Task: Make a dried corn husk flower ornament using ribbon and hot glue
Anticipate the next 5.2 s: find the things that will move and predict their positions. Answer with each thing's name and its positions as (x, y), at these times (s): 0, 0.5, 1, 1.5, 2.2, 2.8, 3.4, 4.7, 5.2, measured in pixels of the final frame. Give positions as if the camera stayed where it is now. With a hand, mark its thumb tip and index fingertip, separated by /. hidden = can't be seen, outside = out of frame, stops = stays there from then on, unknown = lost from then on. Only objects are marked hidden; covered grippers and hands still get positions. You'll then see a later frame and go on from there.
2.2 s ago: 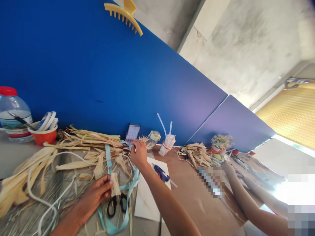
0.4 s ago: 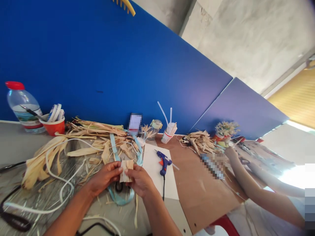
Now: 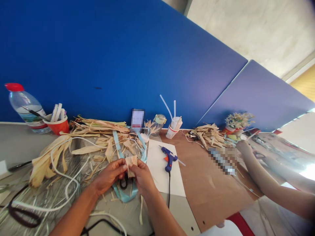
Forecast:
wide corn husk piece: (131, 165) (133, 164) (132, 164) (132, 164) (145, 158) (140, 156) stops
black-handled scissors: (124, 181) (124, 181) (124, 181) (124, 181) (124, 181) (124, 181) (124, 181) (124, 181) (126, 171)
short thin corn husk strip: hidden hidden hidden hidden (115, 159) (123, 160) (133, 162) (125, 156) (124, 155)
left hand: (128, 166)/(128, 168) (129, 166)/(130, 167) (129, 167)/(130, 167) (129, 168)/(131, 166) (121, 164)/(116, 169) (127, 162)/(126, 163) (129, 165)/(127, 169) (126, 160)/(123, 164) (125, 160)/(123, 163)
right hand: (129, 165)/(128, 164) (129, 164)/(128, 164) (129, 164)/(128, 163) (128, 165)/(127, 164) (140, 157)/(139, 161) (140, 160)/(145, 149) (140, 157)/(140, 162) (138, 177)/(135, 172) (136, 169)/(133, 169)

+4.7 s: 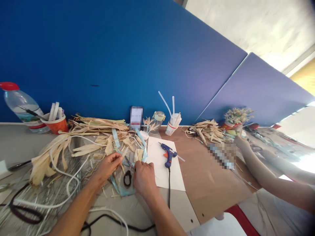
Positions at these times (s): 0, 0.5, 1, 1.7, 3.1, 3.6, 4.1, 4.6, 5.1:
black-handled scissors: (127, 176) (125, 167) (119, 164) (120, 166) (120, 163) (123, 165) (124, 167) (131, 164) (126, 164)
short thin corn husk strip: (125, 153) (124, 152) (115, 149) (108, 157) (106, 155) (111, 156) (116, 157) (119, 151) (122, 151)
light blue ribbon: (126, 192) (125, 192) (123, 192) (122, 182) stops
left hand: (125, 157)/(123, 161) (124, 157)/(122, 160) (117, 155)/(116, 157) (107, 162)/(108, 165) (107, 160)/(107, 163) (111, 162)/(111, 164) (116, 162)/(116, 165) (121, 152)/(119, 154) (123, 154)/(121, 157)
right hand: (138, 173)/(136, 169) (136, 165)/(133, 166) (136, 161)/(134, 159) (120, 174)/(122, 159) (136, 163)/(134, 168) (150, 164)/(150, 153) (125, 176)/(124, 157) (129, 167)/(130, 152) (126, 170)/(124, 157)

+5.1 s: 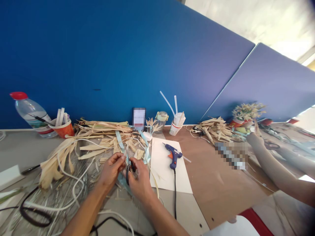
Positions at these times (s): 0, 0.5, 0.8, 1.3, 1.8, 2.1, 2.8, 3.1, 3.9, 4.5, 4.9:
black-handled scissors: (129, 168) (130, 167) (130, 168) (131, 169) (130, 168) (130, 167) (137, 165) (137, 166) (134, 170) stops
short thin corn husk strip: (125, 154) (127, 155) (127, 155) (127, 153) (127, 155) (127, 155) (126, 154) (121, 153) (118, 159) stops
left hand: (127, 156)/(125, 160) (129, 158)/(126, 160) (129, 158)/(126, 160) (127, 156)/(125, 160) (128, 158)/(125, 161) (128, 157)/(125, 160) (124, 156)/(122, 157) (119, 155)/(116, 156) (119, 157)/(117, 156) stops
right hand: (130, 173)/(128, 159) (131, 170)/(129, 158) (131, 171)/(129, 159) (129, 170)/(129, 160) (129, 172)/(127, 160) (130, 171)/(128, 160) (136, 167)/(135, 156) (135, 170)/(133, 160) (134, 174)/(130, 165) (135, 176)/(131, 166) (135, 177)/(131, 167)

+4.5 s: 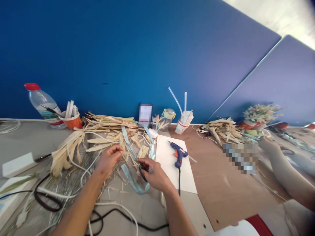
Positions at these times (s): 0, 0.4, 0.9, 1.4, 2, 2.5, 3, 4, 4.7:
black-handled scissors: (140, 167) (139, 166) (140, 166) (141, 164) (141, 165) (144, 166) (144, 166) (144, 166) (145, 163)
right hand: (140, 171)/(137, 162) (140, 172)/(136, 162) (141, 172)/(136, 163) (141, 167)/(138, 159) (143, 172)/(138, 162) (147, 173)/(140, 164) (148, 174)/(141, 167) (150, 174)/(142, 168) (147, 166)/(143, 159)

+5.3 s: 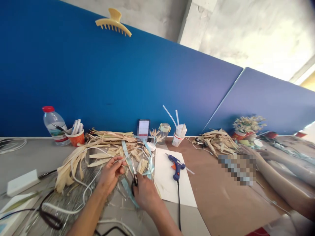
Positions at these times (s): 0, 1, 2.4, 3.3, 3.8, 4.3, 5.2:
black-handled scissors: (135, 179) (133, 187) stops
short thin corn husk strip: (125, 159) (137, 166) (134, 169) hidden hidden hidden hidden
long thin corn husk strip: hidden hidden (163, 199) (134, 177) stops
left hand: (124, 160)/(122, 159) (135, 168)/(134, 171) (133, 172)/(134, 172) (140, 172)/(137, 176) stops
right hand: (136, 187)/(135, 179) (137, 167)/(135, 169) (153, 174)/(152, 173) (136, 169)/(139, 170) (138, 171)/(139, 174) (140, 175)/(140, 178) (140, 174)/(138, 177)

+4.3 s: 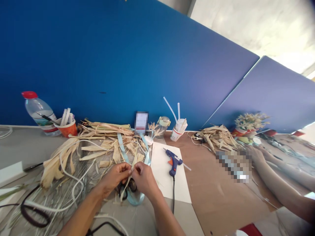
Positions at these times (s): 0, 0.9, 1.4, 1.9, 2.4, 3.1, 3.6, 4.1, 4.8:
wide corn husk piece: (138, 159) (138, 159) (138, 159) (138, 159) (138, 159) (138, 159) hidden hidden (127, 181)
long thin corn husk strip: (129, 176) (128, 177) (126, 165) (108, 157) (115, 154) (114, 158) (108, 156) (114, 157) (123, 159)
left hand: (134, 169)/(130, 173) (134, 170)/(128, 173) (117, 163)/(111, 167) (108, 154)/(105, 156) (117, 160)/(118, 157) (117, 155)/(115, 157) (110, 154)/(104, 146) unknown
right hand: (135, 171)/(134, 174) (134, 170)/(132, 173) (147, 162)/(145, 165) (168, 154)/(166, 157) (151, 157)/(147, 156) (142, 162)/(138, 156) (135, 162)/(134, 165) (143, 157)/(140, 157) (131, 167)/(129, 165)

